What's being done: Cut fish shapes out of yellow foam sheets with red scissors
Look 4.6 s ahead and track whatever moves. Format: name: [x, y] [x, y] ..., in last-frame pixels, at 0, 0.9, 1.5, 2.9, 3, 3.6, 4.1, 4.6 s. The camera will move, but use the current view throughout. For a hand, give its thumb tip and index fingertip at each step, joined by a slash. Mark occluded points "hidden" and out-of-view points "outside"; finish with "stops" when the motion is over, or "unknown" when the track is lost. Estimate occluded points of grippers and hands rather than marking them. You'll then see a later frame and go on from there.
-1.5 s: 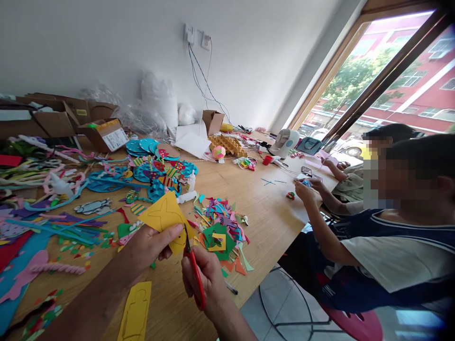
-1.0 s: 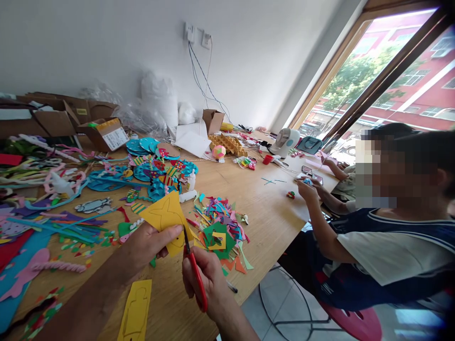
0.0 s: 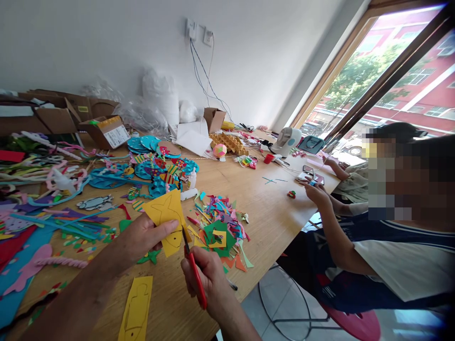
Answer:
red-handled scissors: [193, 268] [198, 264] [202, 265] [199, 267] [198, 267] [197, 268] stops
yellow foam piece with fish outline: [167, 219] [173, 221] [178, 221] [176, 225] [175, 225] [176, 228] [173, 229] [173, 233]
left hand: [182, 225]/[175, 233] [188, 226]/[186, 231] [193, 225]/[185, 239] [190, 232]/[184, 241] [189, 232]/[184, 241] [190, 228]/[190, 234] [189, 230]/[190, 233] [189, 234]/[189, 235]
right hand: [180, 259]/[192, 279] [184, 251]/[190, 277] [192, 251]/[186, 275] [187, 251]/[191, 278] [186, 253]/[190, 279] [184, 255]/[192, 281] [182, 257]/[193, 281] [181, 260]/[194, 284]

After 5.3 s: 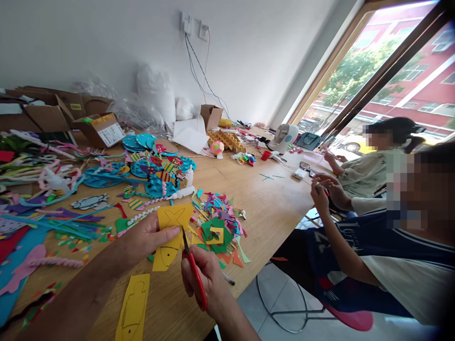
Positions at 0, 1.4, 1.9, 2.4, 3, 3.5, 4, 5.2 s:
red-handled scissors: [193, 266] [191, 265] [192, 265] [193, 265] [192, 265] [193, 264] [193, 265] [202, 281]
yellow foam piece with fish outline: [171, 234] [169, 236] [170, 237] [171, 237] [169, 237] [171, 237] [171, 240] [192, 240]
left hand: [185, 231]/[187, 234] [184, 227]/[186, 229] [184, 228]/[183, 230] [186, 226]/[188, 227] [186, 227]/[187, 227] [187, 227]/[191, 226] [187, 225]/[187, 224] [196, 227]/[189, 220]
right hand: [177, 257]/[190, 280] [180, 260]/[192, 277] [180, 262]/[195, 276] [182, 262]/[194, 277] [180, 260]/[192, 275] [182, 260]/[195, 276] [180, 258]/[191, 278] [189, 246]/[176, 264]

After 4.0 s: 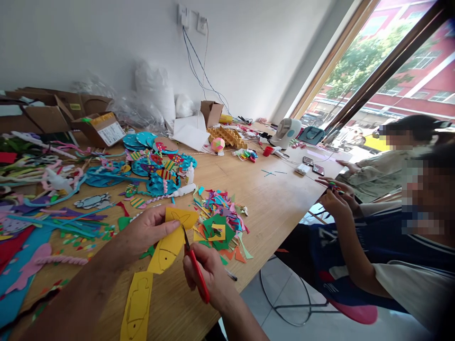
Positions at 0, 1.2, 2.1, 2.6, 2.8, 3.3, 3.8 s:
red-handled scissors: [194, 262] [203, 278] [203, 271] [203, 279] [202, 283] [205, 285] [205, 286]
yellow foam piece with fish outline: [171, 238] [192, 238] [193, 234] [196, 239] stops
left hand: [187, 223]/[187, 222] [196, 225]/[189, 218] [190, 226]/[187, 235] [192, 227]/[188, 236] [191, 227]/[189, 236] [193, 226]/[189, 238] [195, 228]/[196, 235]
right hand: [181, 255]/[192, 275] [189, 244]/[177, 262] [188, 245]/[181, 266] [187, 248]/[185, 269] [184, 248]/[183, 267] [186, 251]/[185, 273] [184, 253]/[182, 266]

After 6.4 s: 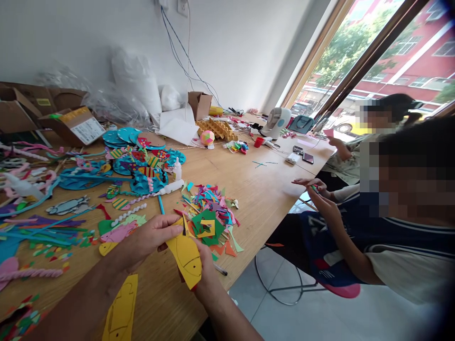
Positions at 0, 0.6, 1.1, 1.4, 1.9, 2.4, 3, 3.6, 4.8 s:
red-handled scissors: [186, 229] [206, 220] [192, 210] [192, 198] [161, 210] [165, 221] [141, 257] [142, 256] [148, 257]
yellow foam piece with fish outline: [184, 254] [161, 258] [146, 252] [136, 206] [91, 210] [85, 207] [77, 210] [84, 211] [88, 214]
left hand: [188, 228]/[182, 238] [174, 231]/[168, 239] [151, 212]/[158, 225] [162, 222]/[164, 217] [127, 207]/[126, 219] [125, 209]/[122, 226] [117, 209]/[125, 214] [121, 211]/[128, 219] [121, 216]/[128, 225]
right hand: [175, 247]/[172, 257] [183, 228]/[191, 225] [176, 227]/[181, 220] [167, 201]/[175, 199] [130, 217]/[142, 211] [135, 226]/[147, 226] [112, 253]/[127, 271] [112, 248]/[133, 266] [121, 256]/[144, 269]

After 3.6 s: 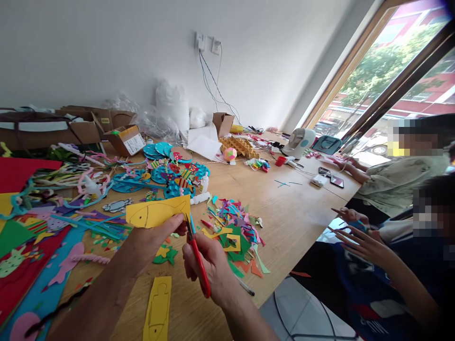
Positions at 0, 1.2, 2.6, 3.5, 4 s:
red-handled scissors: [197, 256] [199, 258] [203, 263] [213, 257] [211, 255]
yellow foam piece with fish outline: [159, 211] [160, 214] [171, 219] [186, 223] [181, 242]
left hand: [183, 215]/[186, 222] [182, 219]/[185, 227] [186, 223]/[185, 233] [191, 223]/[191, 211] [198, 226]/[195, 232]
right hand: [177, 244]/[188, 263] [181, 253]/[194, 268] [188, 260]/[205, 271] [206, 246]/[205, 269] [203, 248]/[202, 269]

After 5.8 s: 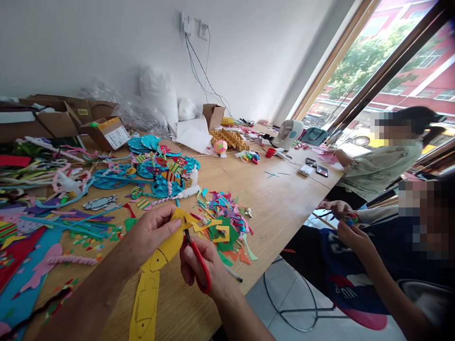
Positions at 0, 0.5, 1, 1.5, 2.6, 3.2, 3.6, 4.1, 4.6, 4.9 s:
red-handled scissors: [194, 254] [195, 255] [198, 255] [197, 256] [195, 259] [198, 262] [205, 266] [212, 263] [220, 253] [220, 249]
yellow foam piece with fish outline: [167, 242] [169, 244] [174, 245] [173, 245] [170, 248] [169, 251] [170, 255] [177, 251] [190, 237] [193, 232]
left hand: [185, 219]/[183, 227] [189, 220]/[189, 228] [189, 220]/[186, 228] [189, 221]/[183, 230] [188, 224]/[182, 233] [191, 229]/[188, 236] [196, 234]/[194, 241] [206, 235]/[206, 239] [214, 230]/[215, 233] [213, 227]/[212, 231]
right hand: [185, 247]/[186, 268] [186, 249]/[188, 268] [189, 247]/[190, 271] [190, 246]/[190, 270] [185, 249]/[188, 273] [184, 251]/[189, 270] [186, 255]/[197, 271] [196, 251]/[204, 269] [207, 240]/[209, 259] [210, 236]/[211, 257]

